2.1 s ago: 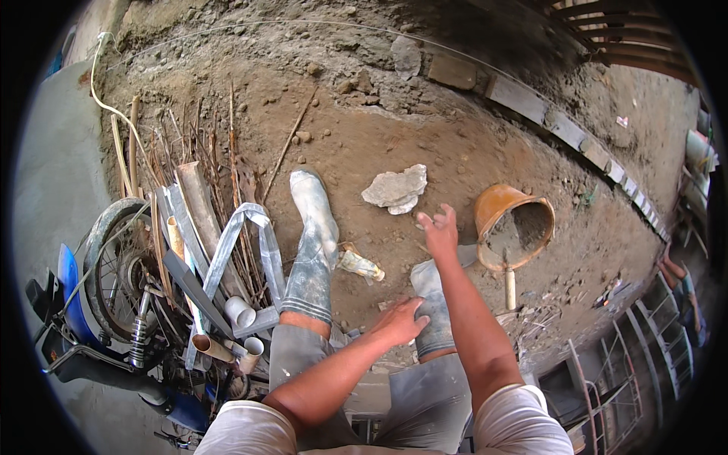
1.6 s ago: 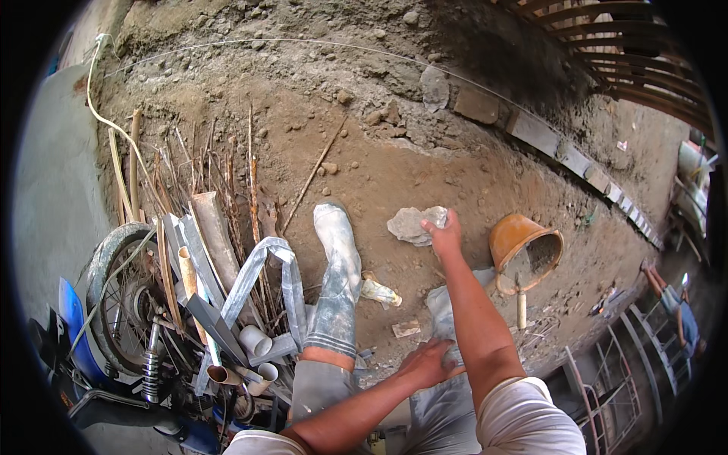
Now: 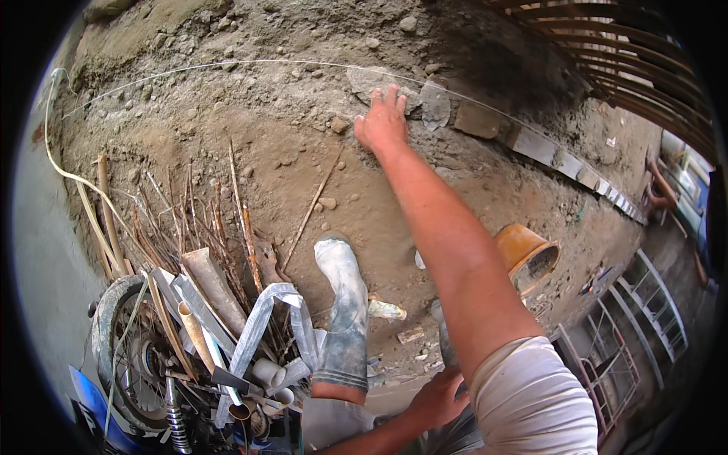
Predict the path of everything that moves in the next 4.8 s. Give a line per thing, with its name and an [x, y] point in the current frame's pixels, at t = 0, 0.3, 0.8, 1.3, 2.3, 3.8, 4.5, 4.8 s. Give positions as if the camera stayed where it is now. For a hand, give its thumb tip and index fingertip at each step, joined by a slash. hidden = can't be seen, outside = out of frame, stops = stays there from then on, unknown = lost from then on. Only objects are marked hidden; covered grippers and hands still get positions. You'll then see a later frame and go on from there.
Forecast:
trowel with wooden handle: hidden hidden hidden hidden hidden [523, 283] [528, 302] [542, 274]
left hand: [471, 395]/[471, 371] [474, 395]/[473, 368] [477, 388]/[475, 363] [478, 384]/[476, 360] [472, 369]/[467, 351] [460, 338]/[454, 328] stops
right hand: [365, 115]/[384, 88] [383, 103]/[402, 85] [385, 105]/[404, 81] [387, 99]/[394, 75] [383, 131]/[383, 96] [511, 297]/[517, 290] [518, 317]/[522, 309] [529, 297]/[533, 283]

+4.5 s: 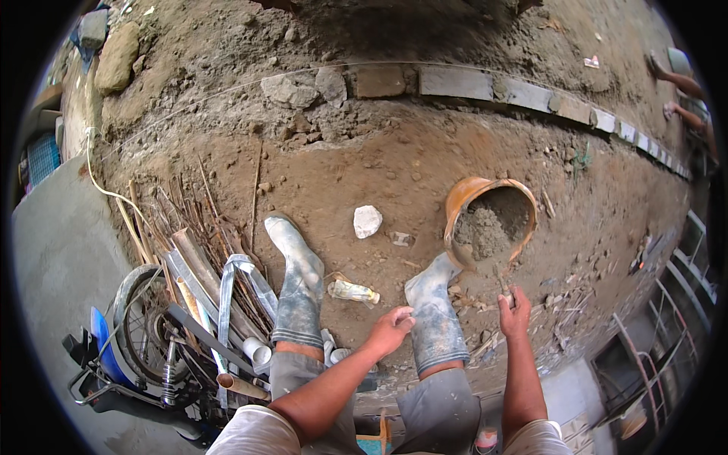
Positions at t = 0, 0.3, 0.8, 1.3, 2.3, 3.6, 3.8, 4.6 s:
trowel with wooden handle: [498, 273] [467, 218] [400, 100] [387, 114] [519, 251] [483, 253] [487, 263] [446, 95]
right hand: [501, 298]/[508, 289] [478, 260]/[486, 243] [411, 142]/[422, 130] [417, 135]/[419, 120] [524, 305]/[535, 288] [481, 277]/[483, 270] [487, 297]/[490, 287] [463, 138]/[466, 121]

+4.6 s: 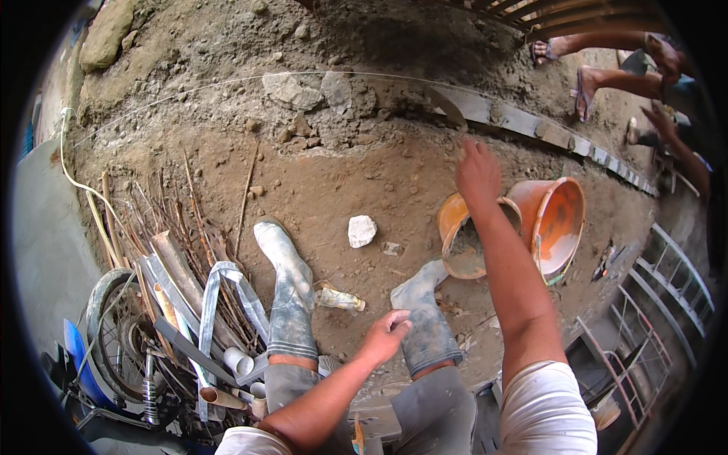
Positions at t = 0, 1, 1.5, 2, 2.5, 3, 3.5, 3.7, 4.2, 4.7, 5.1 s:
trowel with wooden handle: [454, 117] [377, 135] [486, 268] [478, 275] [494, 321] [590, 324] [581, 279] [589, 271] [604, 272] [613, 264] [612, 266]
small yellow-orange bucket with wire handle: [474, 234] [474, 234] [474, 234] [481, 234] [528, 291] [622, 380] [560, 251] [553, 243] [559, 248] [562, 242] [568, 238]
left hand: [408, 325]/[406, 315] [401, 335]/[403, 325] [387, 320]/[385, 309] [464, 221]/[459, 190] [523, 333]/[513, 329] [652, 348]/[637, 354] [580, 220]/[568, 228] [555, 193]/[544, 202] [544, 195]/[536, 201] [544, 196]/[536, 201] [554, 190]/[545, 191]
right hand: [465, 159]/[469, 143] [363, 167]/[379, 162] [458, 305]/[474, 298] [460, 320]/[470, 310] [466, 343]/[468, 339] [562, 341]/[564, 328] [569, 283]/[561, 281] [576, 275]/[569, 275] [583, 283]/[579, 287] [592, 269]/[587, 273] [595, 271]/[591, 273]

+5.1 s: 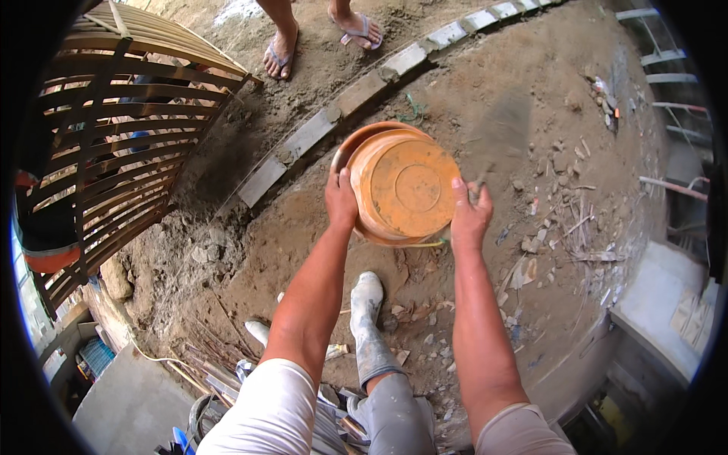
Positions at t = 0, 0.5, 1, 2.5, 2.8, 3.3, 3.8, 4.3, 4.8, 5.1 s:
trowel with wooden handle: [496, 146] [515, 179] [517, 249] [468, 300] [454, 297] [400, 293] [271, 313] [223, 318] [240, 296] [253, 316]
small yellow-orange bucket with wire handle: [404, 185] [406, 204] [455, 218] hidden hidden hidden hidden hidden hidden hidden
large orange bucket with green handle grip: [383, 171] [383, 171] hidden [397, 189] [374, 207] [239, 313] [241, 326] [263, 305] [240, 308] [239, 307]
left hand: [343, 170]/[348, 174] [341, 181]/[348, 188] [403, 185]/[389, 199] [418, 258]/[410, 250] [382, 235]/[379, 245] [245, 336]/[262, 347] [240, 365]/[250, 365] [264, 350]/[267, 347] [240, 347]/[235, 345] [238, 348]/[231, 346]
right hand: [466, 182]/[469, 188] [469, 209]/[473, 214] [475, 268]/[475, 270] [442, 333]/[446, 336] [432, 333]/[438, 335] [415, 339]/[422, 322] [299, 350]/[298, 331] [230, 327]/[229, 317] [240, 288]/[244, 281] [259, 318]/[261, 308]

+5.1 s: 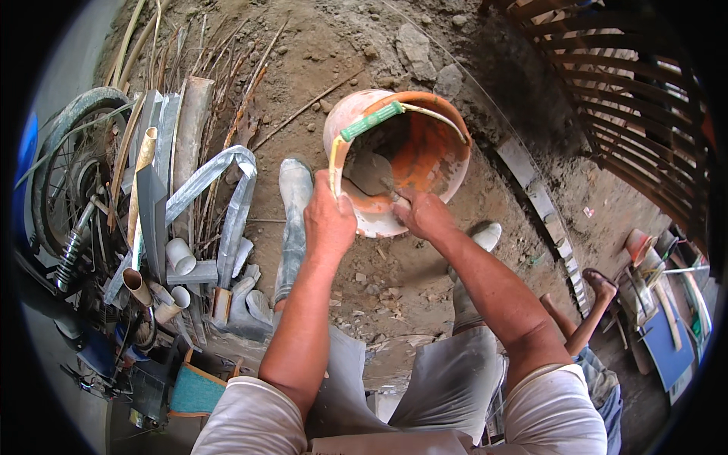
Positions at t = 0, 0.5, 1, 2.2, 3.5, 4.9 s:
trowel with wooden handle: [378, 179] [413, 190] [479, 125] [362, 185] [447, 130] [475, 153]
large orange bucket with green handle grip: [397, 163] [360, 147] [349, 153] [370, 162] [355, 159] hidden
left hand: [340, 195]/[328, 174] [295, 186]/[282, 171] [284, 184]/[273, 167] [323, 187]/[318, 170] [291, 182]/[284, 165] unknown
right hand: [398, 208]/[402, 195] [441, 237]/[443, 214] [484, 168]/[491, 152] [396, 215]/[392, 199] [455, 171]/[462, 166] [473, 168]/[464, 169]

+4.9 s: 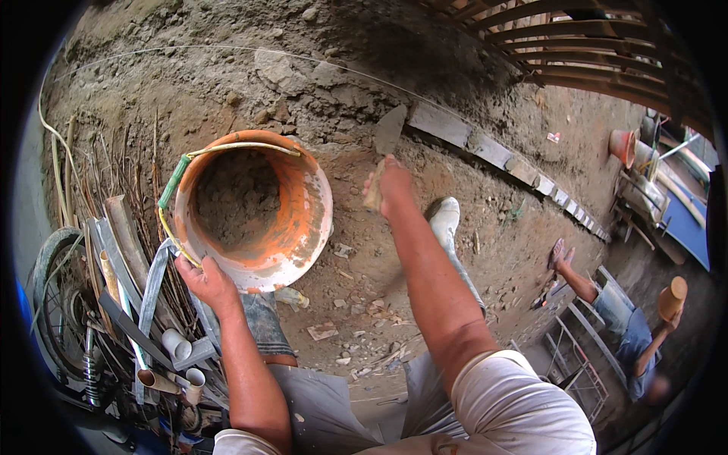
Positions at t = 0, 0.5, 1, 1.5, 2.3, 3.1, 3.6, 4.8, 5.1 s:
trowel with wooden handle: [387, 139] [367, 129] [337, 189] [281, 226] [366, 137] [348, 123] [286, 160] [358, 152] [335, 92]
right hand: [390, 156]/[384, 160] [366, 149]/[368, 151] [386, 231]/[390, 214] [316, 239]/[314, 230] [387, 191]/[388, 166] [380, 165]/[385, 147] [321, 197]/[316, 180] [392, 201]/[389, 172] [361, 137]/[366, 116]

